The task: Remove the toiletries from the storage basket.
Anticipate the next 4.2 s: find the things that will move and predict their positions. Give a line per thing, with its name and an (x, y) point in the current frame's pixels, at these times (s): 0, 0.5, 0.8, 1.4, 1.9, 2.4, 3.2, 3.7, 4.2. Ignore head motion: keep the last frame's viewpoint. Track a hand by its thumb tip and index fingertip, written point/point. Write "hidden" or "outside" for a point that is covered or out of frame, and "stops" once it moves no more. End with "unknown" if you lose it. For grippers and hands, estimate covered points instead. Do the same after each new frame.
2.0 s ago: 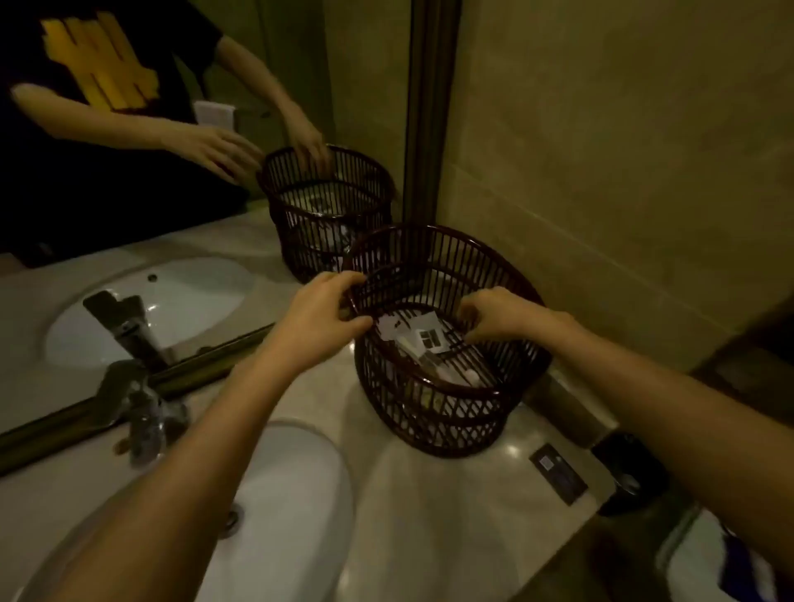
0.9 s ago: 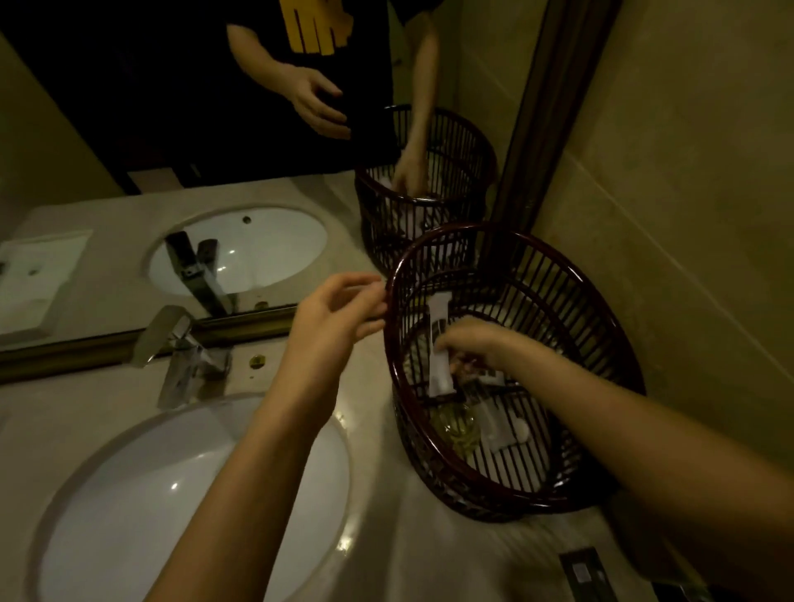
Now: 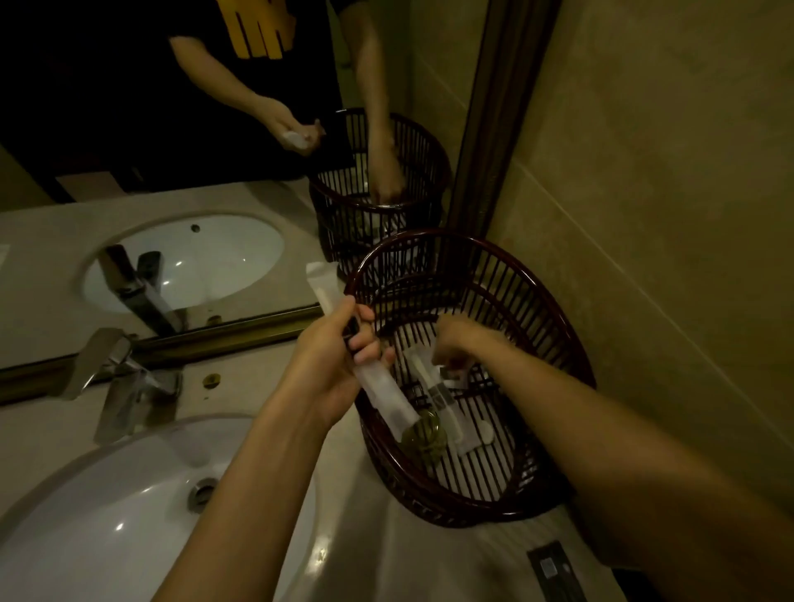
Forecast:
long wrapped toothbrush packet: (361, 351) (366, 358) (370, 355) (344, 370) hidden hidden hidden hidden hidden
long wrapped comb packet: (442, 397) (460, 391) (424, 312) (355, 372) (354, 377) (358, 372) (380, 395) stops
small square white sachet: (446, 366) (446, 366) (446, 366) (446, 366) (448, 361) (373, 307) (351, 354) (354, 353) (344, 343)
small round white soap: (486, 431) (486, 431) (486, 431) (486, 431) (486, 431) (486, 431) (486, 431) (485, 431) (368, 358)
left hand: (353, 299)/(372, 318) (362, 310)/(390, 312) (356, 310)/(389, 312) (351, 320)/(368, 313) (352, 326)/(368, 321) (349, 316)/(372, 313) (367, 343)/(375, 327) (367, 343)/(370, 325) (361, 330)/(384, 329)
right hand: (437, 360)/(441, 355) (451, 396)/(452, 369) (422, 315)/(423, 311) (458, 313)/(465, 311) (457, 360)/(470, 354) (382, 312)/(384, 306) (493, 428)/(490, 392) (485, 440)/(488, 403) (380, 353)/(383, 379)

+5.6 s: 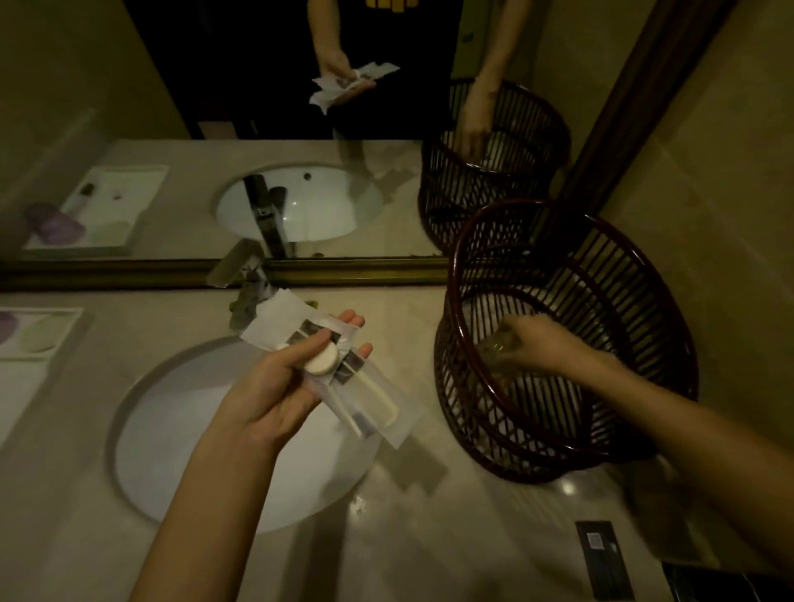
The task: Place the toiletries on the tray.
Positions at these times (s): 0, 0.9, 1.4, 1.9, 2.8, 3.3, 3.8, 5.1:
long wrapped toothbrush packet: (328, 389) outside outside outside outside outside outside outside
long wrapped comb packet: (352, 374) outside outside outside outside outside outside outside
small square white sachet: (301, 333) outside outside outside outside outside outside outside
small round white soap: (321, 359) outside outside outside outside outside hidden outside
yellow translucent cup: (499, 350) outside outside outside stops
left hand: (336, 339)/(342, 348) outside outside outside outside outside outside outside
right hand: (497, 358)/(504, 337) outside outside outside/(18, 308) outside outside outside outside/(15, 418)

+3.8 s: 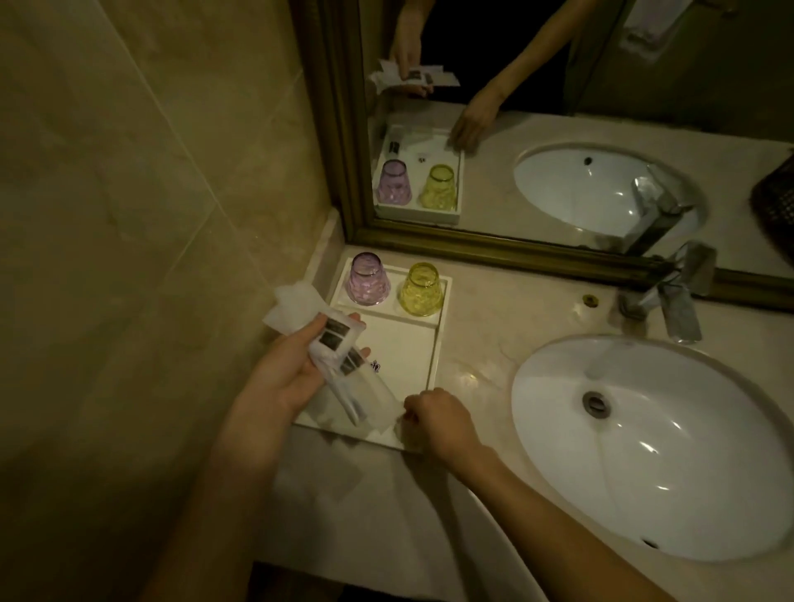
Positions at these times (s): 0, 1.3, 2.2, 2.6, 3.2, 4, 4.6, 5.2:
long wrapped toothbrush packet: (333, 377) (321, 398) (350, 382) (306, 410) (333, 401) (384, 362) (382, 370) (382, 370)
long wrapped comb packet: (352, 369) (344, 399) (370, 380) (369, 366) (358, 366) stops
small square white sachet: (325, 328) (414, 366) (411, 354) stops
left hand: (334, 320)/(340, 321) (344, 368)/(352, 363) (364, 358)/(377, 354) (320, 387)/(329, 378) (348, 382)/(365, 374) (374, 414)/(371, 394) (345, 423)/(362, 379) (351, 435)/(336, 400)
right hand: (412, 418)/(410, 418) (414, 375)/(431, 383) (371, 382)/(381, 387) (376, 371)/(383, 369) (372, 330)/(373, 349) (401, 332)/(406, 329) (387, 398)/(381, 375) (366, 382)/(355, 349)

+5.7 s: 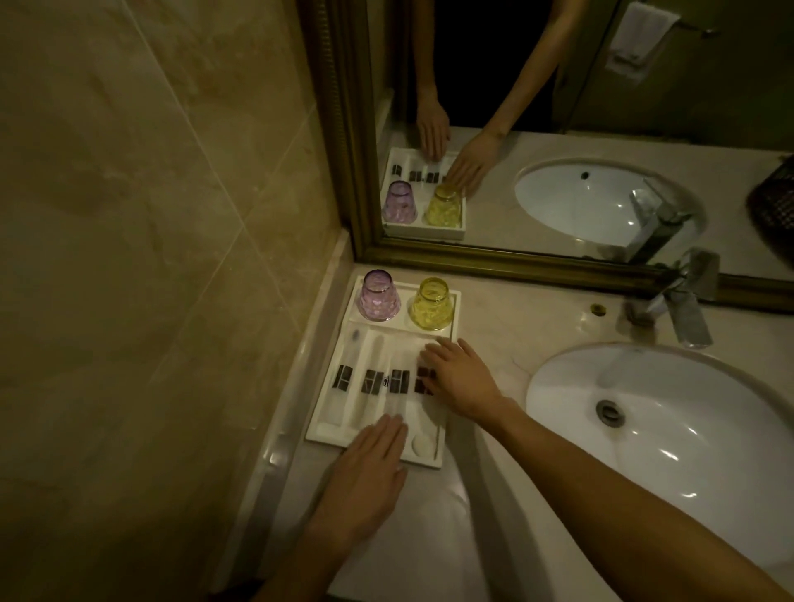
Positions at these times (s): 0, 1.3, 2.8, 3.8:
yellow translucent cup: (432, 304) (431, 304) (429, 298) (481, 311)
left hand: (407, 461)/(404, 416) (364, 299)/(357, 269) (387, 297)/(370, 262) (514, 219)/(491, 139)
right hand: (426, 376)/(423, 348) (430, 308)/(431, 278) (424, 309)/(440, 269) (598, 210)/(650, 145)

